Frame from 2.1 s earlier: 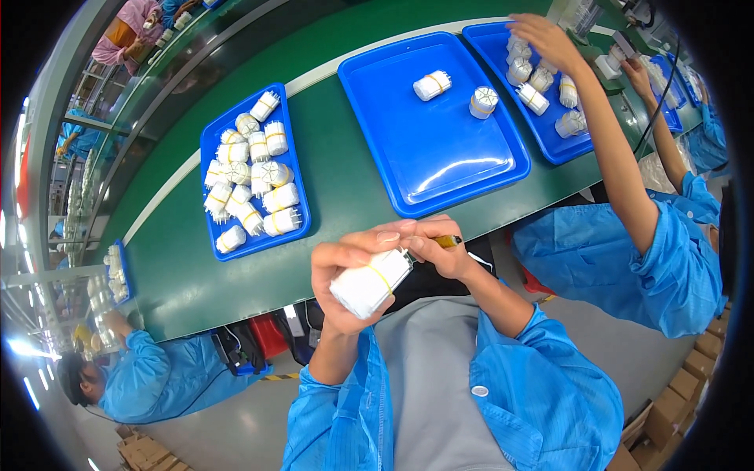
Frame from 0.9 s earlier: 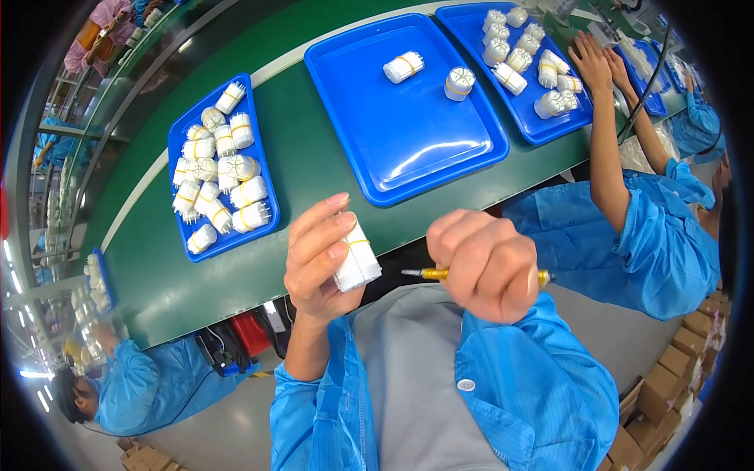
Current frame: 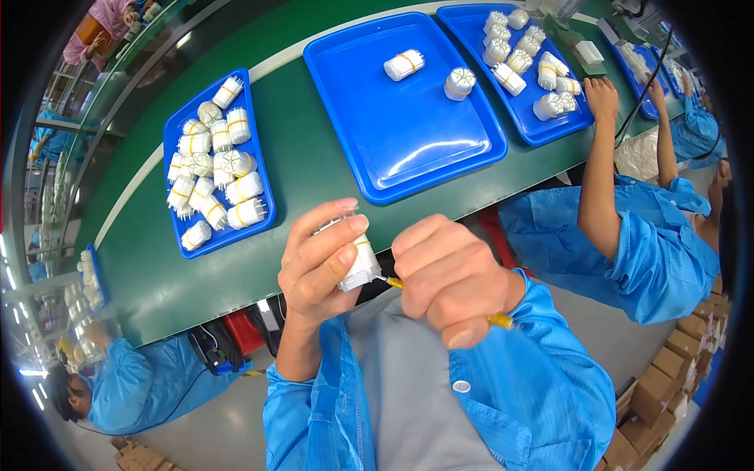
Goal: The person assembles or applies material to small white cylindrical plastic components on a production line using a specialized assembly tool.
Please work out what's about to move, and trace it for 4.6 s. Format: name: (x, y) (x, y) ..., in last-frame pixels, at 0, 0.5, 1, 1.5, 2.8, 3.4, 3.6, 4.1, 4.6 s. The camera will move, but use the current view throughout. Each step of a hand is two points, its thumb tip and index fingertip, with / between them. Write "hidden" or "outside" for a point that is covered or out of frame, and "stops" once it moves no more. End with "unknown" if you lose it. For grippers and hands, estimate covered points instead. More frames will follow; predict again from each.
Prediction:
white plastic bundle with yellow band: (353, 257) (330, 241) (324, 244) (338, 254) (311, 237) (311, 242) (308, 249) (309, 258) (281, 249)
yellow pen-like tool: (450, 303) (422, 235) (444, 247) (446, 268) (404, 229) (402, 228) (408, 226) (405, 228) (401, 229)
left hand: (377, 247)/(359, 244) (337, 239)/(336, 220) (332, 245)/(323, 226) (340, 250)/(334, 237) (322, 242)/(311, 206) (301, 239)/(317, 208) (279, 242)/(327, 207) (274, 247)/(333, 213) (276, 259)/(309, 190)
right hand: (452, 349)/(445, 308) (431, 208)/(424, 248) (476, 225)/(447, 262) (476, 265)/(440, 280) (408, 202)/(402, 237) (399, 203)/(396, 236) (398, 204)/(394, 235) unknown

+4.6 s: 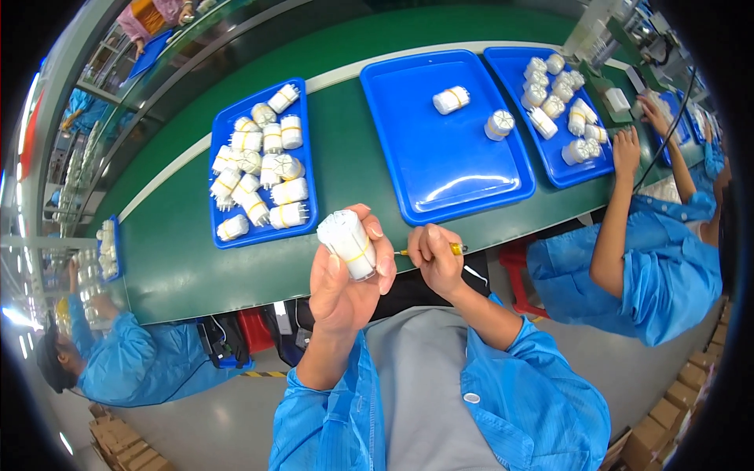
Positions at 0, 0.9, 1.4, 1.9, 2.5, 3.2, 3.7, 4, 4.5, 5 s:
white plastic bundle with yellow band: (349, 244) (267, 188) (252, 187) stops
white plastic bundle with yellow band: (498, 125) (498, 125) (498, 125) (481, 123) (390, 183) (405, 241) (432, 256) (434, 258) (418, 238) (396, 222)
left hand: (327, 258)/(362, 202) (280, 190)/(259, 177) (351, 149)/(332, 118) (487, 131)/(488, 109) (369, 189)/(400, 163) (410, 271)/(393, 220) (448, 263)/(433, 244) (435, 246)/(437, 244) (408, 240)/(427, 222) (405, 235)/(388, 194)

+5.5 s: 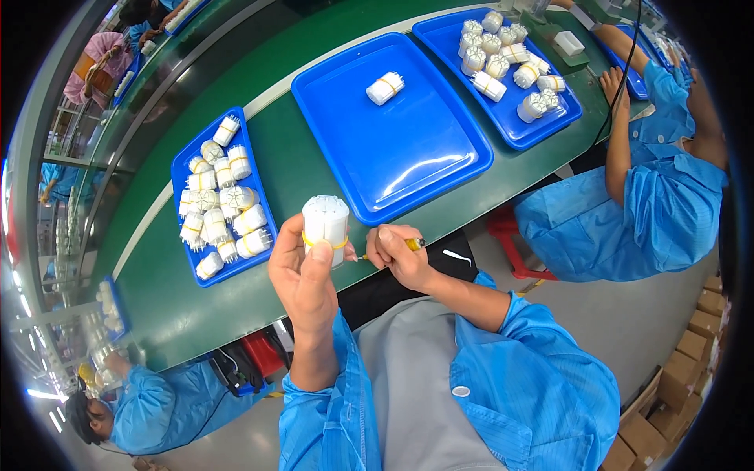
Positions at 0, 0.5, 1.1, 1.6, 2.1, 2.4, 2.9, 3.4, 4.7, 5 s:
white plastic bundle with yellow band: (325, 228) (317, 240) (318, 249) (320, 251) (332, 268) (351, 270) (355, 274) (315, 239) (187, 174) (187, 174)
yellow pen-like tool: (397, 248) (402, 245) (406, 243) (407, 245) (448, 234) (437, 262) (425, 262) (415, 222) (402, 237) (403, 239)
left hand: (319, 247)/(321, 212) (280, 242)/(331, 209) (284, 250)/(344, 225) (290, 256)/(338, 219) (378, 271)/(352, 238) (381, 267)/(361, 247) (380, 266)/(360, 248) (340, 246)/(316, 216) (395, 97)/(378, 76) (380, 95)/(367, 87)
right hand: (386, 230)/(389, 260) (385, 230)/(391, 259) (385, 229)/(389, 258) (386, 230)/(387, 261) (482, 202)/(453, 246) (453, 243)/(436, 282) (398, 244)/(409, 284) (443, 180)/(427, 229) (379, 224)/(385, 252) (378, 227)/(384, 253)

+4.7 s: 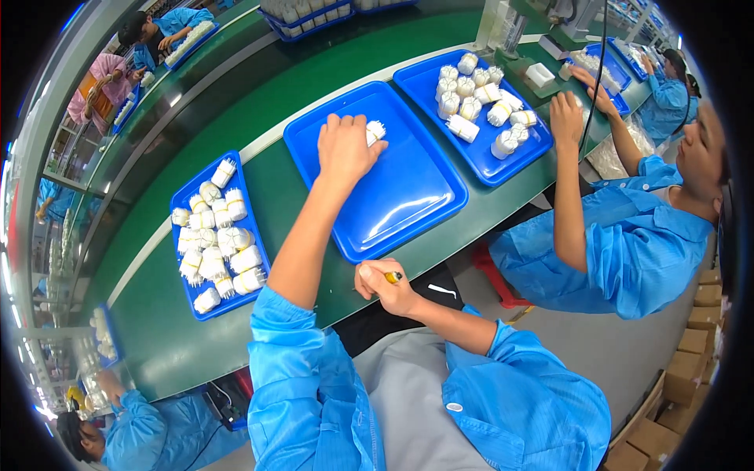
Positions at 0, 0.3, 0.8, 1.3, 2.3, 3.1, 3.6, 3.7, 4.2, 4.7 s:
white plastic bundle with yellow band: (371, 133) (355, 144) (337, 221) (342, 253) (373, 296) (351, 278) (331, 270) (327, 269) (325, 267) (331, 272)
left hand: (377, 144)/(361, 124) (362, 145)/(351, 136) (310, 223)/(342, 207) (321, 275)/(343, 223) (380, 284)/(370, 283) (349, 285)/(348, 256) (344, 282)/(323, 247) (343, 282)/(319, 245) (322, 285)/(325, 248) (317, 284)/(340, 251)

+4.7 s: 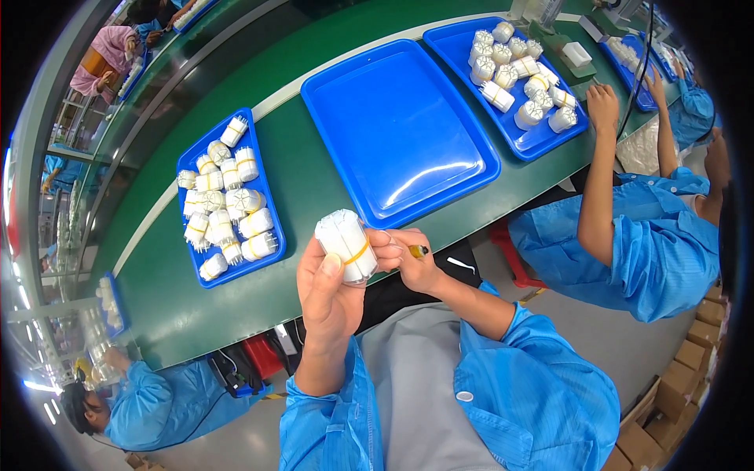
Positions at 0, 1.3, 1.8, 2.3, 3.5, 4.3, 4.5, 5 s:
white plastic bundle with yellow band: (346, 245) (337, 269) (359, 287) (361, 289) (359, 273) (354, 278) (357, 279) (245, 199)
yellow pen-like tool: (413, 251) (431, 248) (439, 257) (430, 258) (423, 251) (430, 249) (426, 251) (425, 229)
left hand: (329, 258)/(356, 220) (329, 290)/(363, 240) (389, 301)/(374, 268) (392, 298)/(375, 268) (390, 278)/(375, 257) (384, 282)/(366, 259) (386, 281)/(369, 258) (254, 204)/(245, 189)
right hand: (387, 238)/(389, 261) (428, 223)/(423, 258) (443, 229)/(433, 283) (403, 237)/(425, 283) (396, 224)/(416, 274) (430, 218)/(427, 269) (418, 219)/(424, 271) (436, 204)/(428, 237)

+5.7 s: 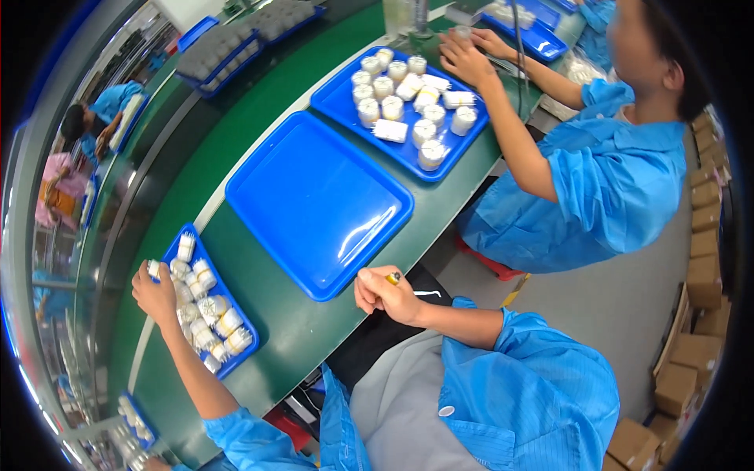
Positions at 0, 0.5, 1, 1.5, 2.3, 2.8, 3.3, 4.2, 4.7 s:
yellow pen-like tool: (386, 280) (469, 155) (455, 141) (425, 183) (379, 256) (390, 251) (383, 249) (378, 271) (402, 264)
blue plastic tray: (318, 204) (317, 202) (297, 213) (272, 162) (399, 109) (412, 111) stops
blue plastic tray: (401, 113) (400, 109) (400, 108) (396, 142) (322, 202) (329, 194) (323, 195) (309, 208) (309, 208)
white plastic bundle with yellow band: (431, 154) (431, 154) (426, 151) (388, 196) (349, 271) (346, 264) (319, 267) (307, 315) (311, 324)
left hand: (163, 267)/(144, 262) (281, 251)/(253, 241) (262, 255)/(262, 257) (232, 223)/(232, 223) (384, 129)/(385, 132) (337, 240)/(319, 211) (317, 277)/(307, 267) (305, 340)/(311, 292) (320, 333)/(317, 288)
right hand: (364, 270)/(373, 301) (461, 148)/(460, 140) (443, 142)/(446, 146) (414, 187)/(415, 193) (369, 274)/(369, 251) (377, 268)/(377, 247) (371, 266)/(371, 241) (355, 281)/(352, 279) (374, 264)/(396, 290)

